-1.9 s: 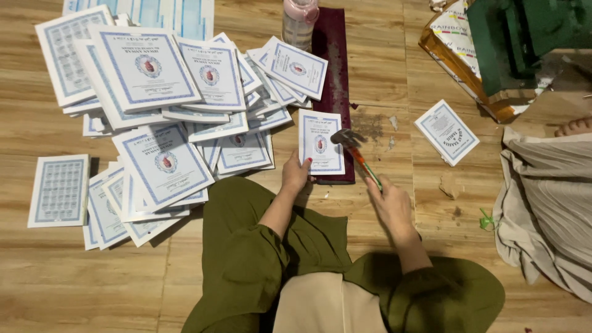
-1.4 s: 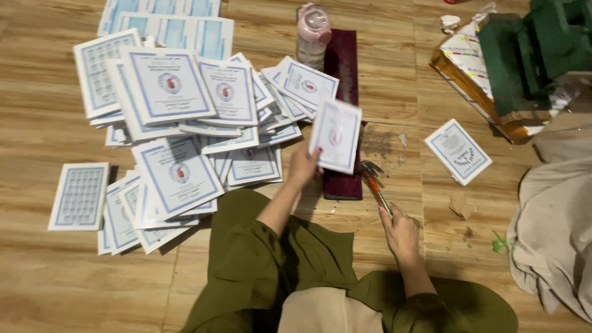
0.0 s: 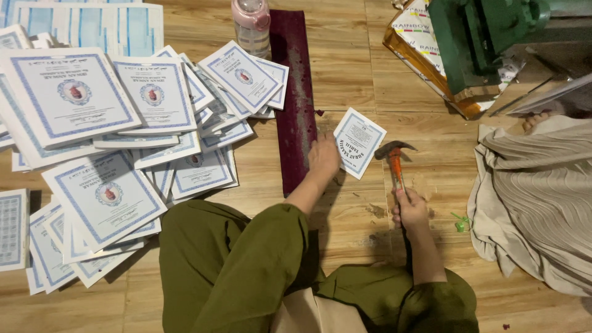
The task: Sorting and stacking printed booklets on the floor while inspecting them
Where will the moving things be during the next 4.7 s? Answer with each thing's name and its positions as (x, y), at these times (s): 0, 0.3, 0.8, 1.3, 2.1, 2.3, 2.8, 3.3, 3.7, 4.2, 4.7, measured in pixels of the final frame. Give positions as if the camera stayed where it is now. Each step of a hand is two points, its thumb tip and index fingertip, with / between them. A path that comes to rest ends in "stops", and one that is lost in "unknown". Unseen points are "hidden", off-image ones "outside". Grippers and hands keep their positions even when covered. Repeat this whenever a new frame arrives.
claw hammer with orange and black handle: (400, 185) (402, 188) (423, 191) (363, 196) (372, 193) (371, 197) (367, 198) (323, 182) stops
blue-bordered Surat Yaasin booklet: (356, 142) (355, 146) (344, 163) (299, 173) (317, 207) (302, 165) (291, 159) (301, 185) (345, 197) (307, 178) (250, 170)
left hand: (335, 149)/(331, 135) (343, 151)/(327, 143) (333, 159)/(339, 146) (284, 177)/(276, 177) (276, 192)/(287, 191) (289, 181)/(289, 168) (285, 181)/(287, 173) (306, 222)/(316, 214) (257, 183)/(262, 180) (280, 185)/(287, 178) (251, 175)/(244, 167)
right hand: (400, 189)/(394, 190) (401, 188)/(393, 190) (421, 189)/(410, 189) (366, 196)/(362, 195) (375, 196)/(379, 192) (370, 197)/(378, 193) (368, 201)/(376, 197) (343, 189)/(324, 196) (358, 191)/(358, 185) (321, 170)/(325, 166) (286, 197)/(308, 165)

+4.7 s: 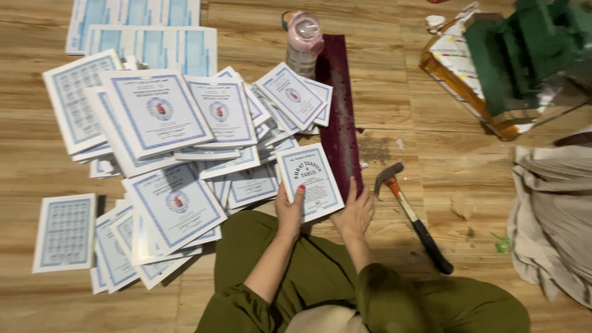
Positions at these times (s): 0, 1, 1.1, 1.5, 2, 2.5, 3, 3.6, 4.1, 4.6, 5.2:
claw hammer with orange and black handle: (411, 215) (411, 215) (411, 215) (411, 215) (411, 207) (427, 183) (426, 205) (418, 213) (412, 218) stops
long maroon board: (341, 118) (347, 127) (349, 126) (358, 100) stops
blue-bordered Surat Yaasin booklet: (310, 181) (310, 179) (311, 180) (307, 175) (349, 165) (351, 163) (407, 162) (395, 165) (428, 165) (434, 158) (434, 158)
blue-bordered booklet with portrait: (290, 94) (290, 94) (290, 94) (290, 94) (290, 94) (290, 94) (290, 94) (290, 94) (324, 95) (363, 135) (413, 230)
left hand: (302, 186)/(295, 178) (304, 184)/(299, 178) (305, 185)/(301, 180) (301, 181)/(297, 175) (340, 176)/(333, 164) (339, 170)/(332, 163) (384, 187)/(398, 176) (379, 168)/(376, 155) (310, 124)/(310, 99) (343, 161)/(344, 161) (380, 194)/(380, 192)
right hand: (330, 208)/(354, 178) (341, 213)/(365, 191) (341, 214)/(365, 190) (339, 176)/(364, 158) (407, 212)/(420, 208) (412, 188)/(416, 188) (416, 203)/(423, 206) (423, 183)/(404, 181) (442, 184)/(452, 180) (389, 174)/(368, 171) (422, 212)/(416, 204)

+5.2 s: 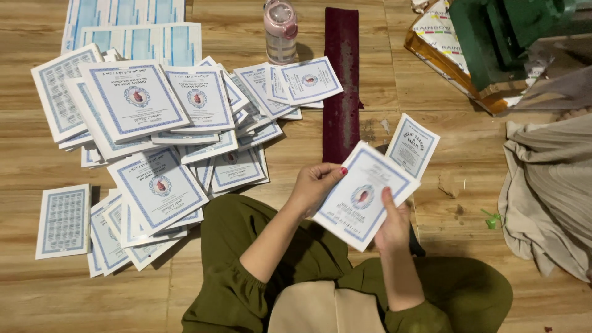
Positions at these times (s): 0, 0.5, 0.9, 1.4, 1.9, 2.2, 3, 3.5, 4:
claw hammer with orange and black handle: (415, 244) (415, 244) (415, 244) (415, 244) (415, 244) (415, 244) (415, 244) (390, 185) (375, 156)
blue-bordered booklet with portrait: (364, 196) (405, 195) (401, 177) (414, 150) (414, 149) (414, 149) (414, 149) hidden hidden
blue-bordered booklet with portrait: (309, 80) (309, 80) (309, 80) (312, 76) (328, 111) (337, 165) (435, 132) (411, 145) (411, 145)
left hand: (348, 170)/(349, 169) (357, 204)/(359, 199) (355, 202)/(353, 199) (297, 112)/(306, 88) (319, 136)/(322, 132) (340, 186)/(314, 148) (330, 168)/(330, 162) (334, 170)/(335, 153) (327, 173)/(332, 158)
right hand: (386, 184)/(383, 178) (427, 185)/(426, 177) (418, 161)/(424, 157) (408, 150)/(422, 146) (372, 140)/(354, 147) (356, 173)/(356, 161) (450, 153)/(456, 143) (387, 202)/(400, 200) (375, 159)/(378, 162)

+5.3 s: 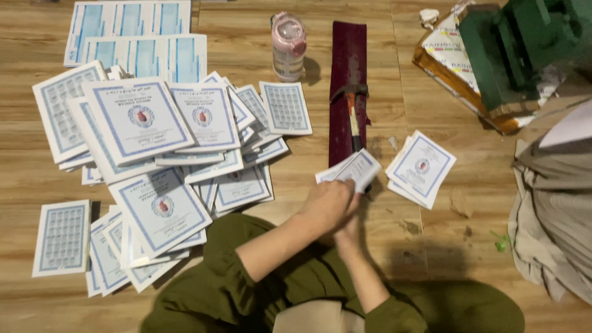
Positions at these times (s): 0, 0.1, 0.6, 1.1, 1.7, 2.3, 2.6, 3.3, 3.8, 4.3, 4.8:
claw hammer with orange and black handle: (354, 127) (354, 127) (354, 127) (354, 127) (354, 127) (354, 127) (354, 127) (354, 127) (362, 123) (392, 184) (375, 176)
blue-bordered booklet with portrait: (358, 172) (355, 204) (359, 216) (420, 219) (387, 244) (415, 229) (451, 188) (434, 175) stops
blue-bordered booklet with portrait: (333, 174) (328, 186) (338, 179) (337, 193) (344, 239) (362, 261) (358, 234) (351, 155) (323, 158) (329, 149) (330, 148)
left hand: (359, 194)/(347, 192) (369, 215)/(356, 215) (331, 195)/(336, 194) (314, 184)/(319, 178) (267, 245)/(324, 225) (352, 250)/(369, 233) (334, 228)/(345, 215) (342, 185)/(294, 160) (316, 172)/(309, 163) (323, 161)/(314, 152) (319, 161)/(311, 153)
right hand: (321, 206)/(346, 185) (350, 217)/(363, 208) (378, 219)/(380, 207) (442, 218)/(439, 209) (391, 240)/(386, 233) (422, 226)/(427, 219) (462, 194)/(462, 192) (372, 169)/(374, 159) (372, 160)/(381, 149) (373, 213)/(374, 223) (368, 200)/(375, 204)

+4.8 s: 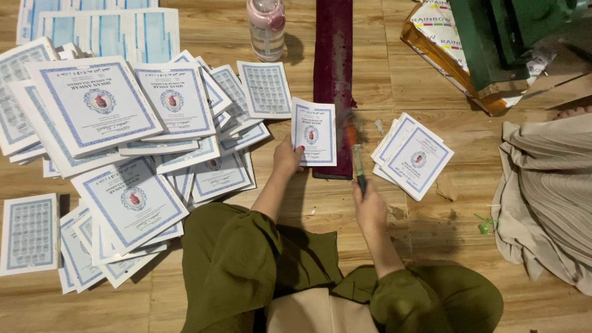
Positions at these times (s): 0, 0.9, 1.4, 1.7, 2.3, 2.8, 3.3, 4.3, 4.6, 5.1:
claw hammer with orange and black handle: (357, 162) (349, 159) (363, 150) (360, 153) (366, 145) (356, 169) (364, 147) (346, 169) (357, 180) (352, 173)
blue-bordered booklet with portrait: (314, 133) (316, 135) (318, 135) (318, 135) (319, 134) (319, 121) (321, 120) (318, 119) (317, 120) (323, 146)
left hand: (302, 147)/(293, 138) (302, 148)/(293, 138) (303, 149)/(295, 139) (303, 148)/(296, 140) (303, 149)/(298, 142) (305, 134)/(299, 128) (307, 133)/(302, 130) (304, 133)/(299, 128) (304, 133)/(299, 130) (295, 146)/(296, 134)
right hand: (351, 187)/(359, 190) (351, 185)/(360, 193) (364, 173)/(370, 180) (359, 182)/(363, 189) (360, 174)/(364, 181) (357, 193)/(363, 202) (367, 170)/(374, 179) (350, 195)/(356, 200) (355, 210)/(358, 217) (362, 188)/(363, 192)

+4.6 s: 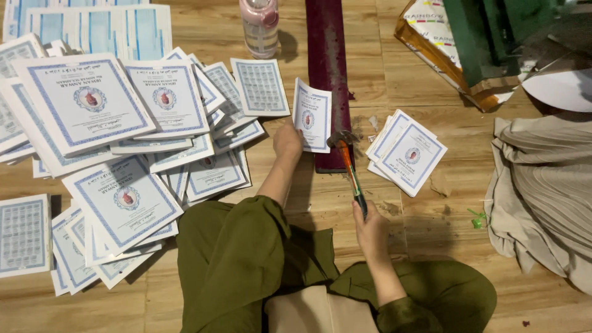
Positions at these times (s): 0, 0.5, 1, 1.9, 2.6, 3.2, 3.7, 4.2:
claw hammer with orange and black handle: (352, 176) (347, 169) (363, 179) (363, 179) (363, 179) (363, 179) (363, 179) (345, 162)
blue-bordered booklet with portrait: (413, 155) (413, 155) (413, 155) (413, 155) (473, 157) (423, 159) (339, 166) (305, 152)
blue-bordered booklet with portrait: (312, 117) (318, 141) (350, 179) (317, 176) (376, 126) (403, 139) (424, 149) (424, 149)
left hand: (299, 130)/(294, 127) (290, 142)/(291, 130) (279, 169)/(322, 174) (291, 180)/(291, 166) (378, 145)/(376, 133) (386, 169)/(394, 153) (323, 183)/(314, 175) (290, 151)/(289, 152)
right hand: (351, 206)/(354, 213) (357, 184)/(358, 188) (391, 182)/(380, 170) (380, 190)/(365, 185) (480, 179)/(491, 184) (443, 187)/(446, 186) (334, 200)/(334, 194) (341, 193)/(350, 177)

